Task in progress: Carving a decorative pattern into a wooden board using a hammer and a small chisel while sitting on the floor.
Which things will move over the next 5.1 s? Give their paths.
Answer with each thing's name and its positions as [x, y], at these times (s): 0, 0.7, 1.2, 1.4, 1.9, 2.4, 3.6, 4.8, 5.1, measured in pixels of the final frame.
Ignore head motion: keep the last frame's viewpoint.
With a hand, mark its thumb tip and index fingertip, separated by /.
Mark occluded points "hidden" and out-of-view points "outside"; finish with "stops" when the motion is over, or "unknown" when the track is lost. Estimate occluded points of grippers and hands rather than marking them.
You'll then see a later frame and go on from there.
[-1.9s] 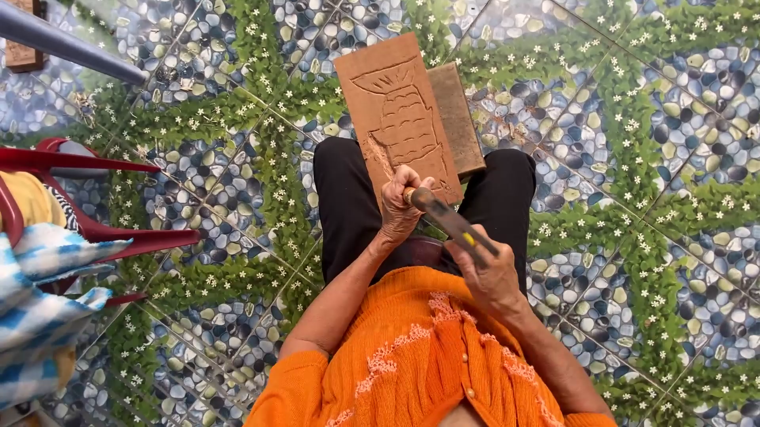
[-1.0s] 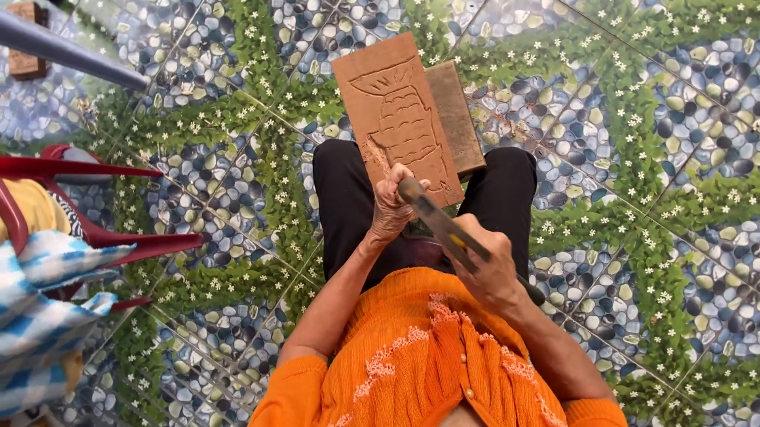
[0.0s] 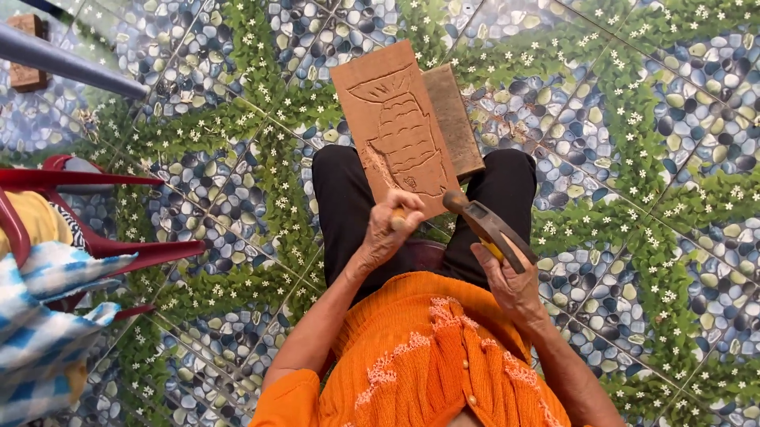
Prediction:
left hand: [422, 211]/[411, 208] [458, 206]/[442, 216] [454, 203]/[439, 213] [453, 203]/[441, 212] [449, 203]/[436, 213] [450, 202]/[436, 212] [415, 172]/[402, 182] [428, 181]/[414, 192] [450, 199]/[443, 206]
right hand: [476, 254]/[478, 239] [520, 291]/[522, 297] [519, 286]/[521, 298] [502, 263]/[500, 252] [524, 269]/[523, 273] [522, 252]/[524, 245] [505, 272]/[507, 262] [504, 267]/[504, 257] [481, 255]/[483, 259]

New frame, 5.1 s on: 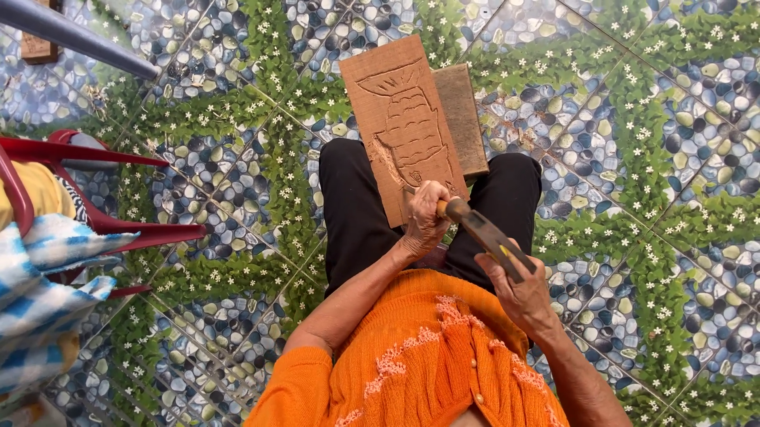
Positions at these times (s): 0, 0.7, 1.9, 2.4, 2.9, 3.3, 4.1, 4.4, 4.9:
right hand: [485, 257]/[487, 261] [508, 271]/[505, 279] [541, 275]/[543, 283] [522, 262]/[522, 234] [509, 261]/[505, 250] [507, 264]/[504, 261] [528, 264]/[527, 272] [588, 281]/[590, 309] [565, 280]/[569, 298]

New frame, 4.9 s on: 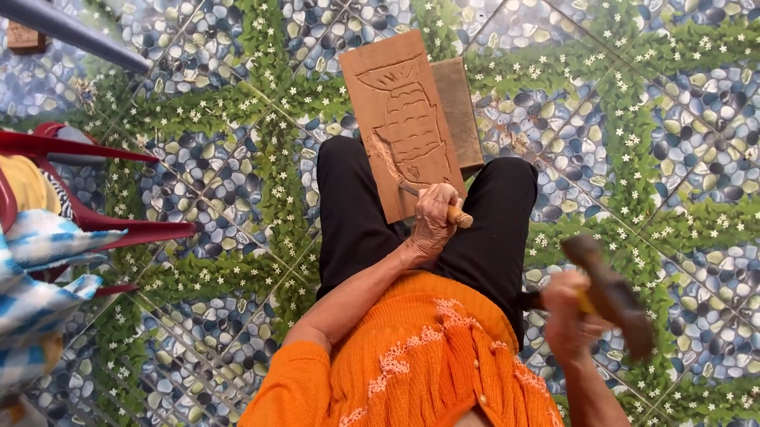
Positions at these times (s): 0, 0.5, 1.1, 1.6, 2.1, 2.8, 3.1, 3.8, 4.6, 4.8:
wooden board with carved fish: [403, 125] [403, 125] [403, 125] [403, 125] [403, 125] [403, 125] [403, 125] [401, 128] [406, 146] [414, 144]
left hand: [458, 197]/[450, 208] [456, 197]/[448, 205] [465, 219]/[454, 221] [449, 208]/[439, 206] [413, 210]/[419, 195] [380, 144]/[367, 140] [328, 95]/[325, 75] [355, 84]/[342, 47] [347, 96]/[338, 91] [431, 105]/[412, 85]
right hand: [557, 281]/[560, 299] [527, 269]/[522, 282] [526, 268]/[519, 292] [490, 271]/[488, 281] [481, 253]/[485, 271] [497, 241]/[487, 257] [489, 242]/[482, 259] stops

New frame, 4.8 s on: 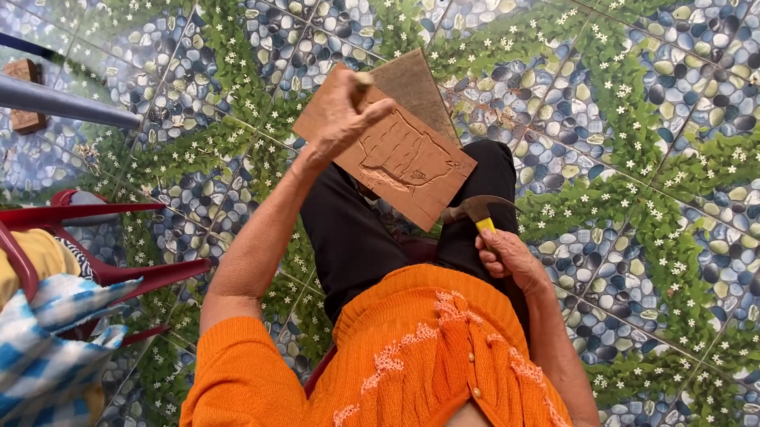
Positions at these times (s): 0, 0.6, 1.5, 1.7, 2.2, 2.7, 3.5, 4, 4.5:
left hand: [390, 104]/[371, 87] [471, 162]/[469, 159] [477, 177]/[474, 168] [479, 184]/[469, 178] [487, 186]/[474, 185] [490, 182]/[474, 190] [484, 186]/[473, 187] [482, 180]/[464, 190] [479, 182]/[463, 192]
right hand: [482, 231]/[479, 246] [483, 227]/[476, 244] [483, 230]/[476, 245] [502, 230]/[496, 240] [527, 222]/[526, 232] [560, 229]/[555, 238] [538, 227]/[533, 245] [534, 224]/[531, 238] [550, 223]/[545, 239]

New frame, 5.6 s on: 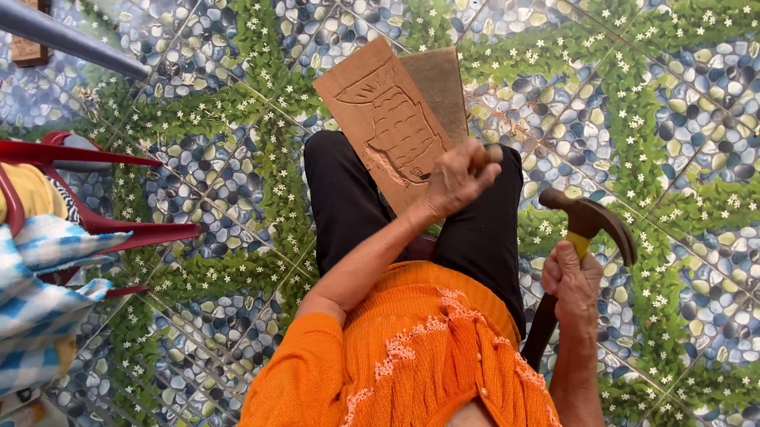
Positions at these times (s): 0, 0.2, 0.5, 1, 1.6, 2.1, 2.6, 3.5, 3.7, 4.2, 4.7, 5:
wooden board with carved fish: [393, 129] [393, 129] [393, 129] [393, 129] [393, 129] [393, 129] [393, 129] [396, 135] [417, 116] [433, 106] stops
left hand: [496, 167]/[481, 169] [459, 131]/[454, 128] [446, 127]/[441, 124] [445, 127]/[441, 127] [450, 143]/[447, 135] [452, 153]/[447, 145] [446, 151]/[440, 147] [372, 133]/[365, 129] [399, 116]/[389, 106] [442, 94]/[440, 76] [464, 120]/[449, 120] [464, 125]/[450, 123]
right hand: [568, 240]/[558, 258] [556, 246]/[545, 260] [560, 245]/[547, 258] [553, 248]/[541, 260] [521, 142]/[508, 143] [510, 145]/[504, 152] [510, 157]/[502, 164] [498, 171]/[483, 185] [503, 165]/[485, 178] [532, 170]/[517, 181] [544, 179]/[528, 186] [553, 177]/[535, 184]

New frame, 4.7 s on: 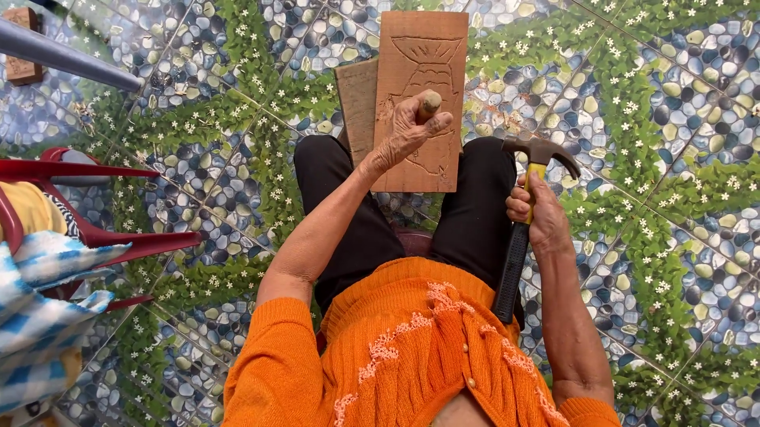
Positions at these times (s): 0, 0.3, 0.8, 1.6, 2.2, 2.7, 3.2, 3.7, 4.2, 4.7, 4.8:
left hand: [452, 117]/[437, 118] [452, 122]/[438, 121] [452, 122]/[441, 116] [452, 133]/[450, 126] [441, 124]/[430, 123] [434, 131]/[435, 116] [439, 130]/[437, 121] stops
right hand: [536, 171]/[520, 180] [543, 169]/[525, 178] [532, 181]/[513, 190] [519, 105]/[503, 116] [560, 91]/[549, 100] [519, 117]/[505, 127] [504, 137]/[489, 144] [513, 145]/[499, 151] [523, 143]/[508, 147] [523, 148]/[510, 151] [526, 150]/[512, 152]

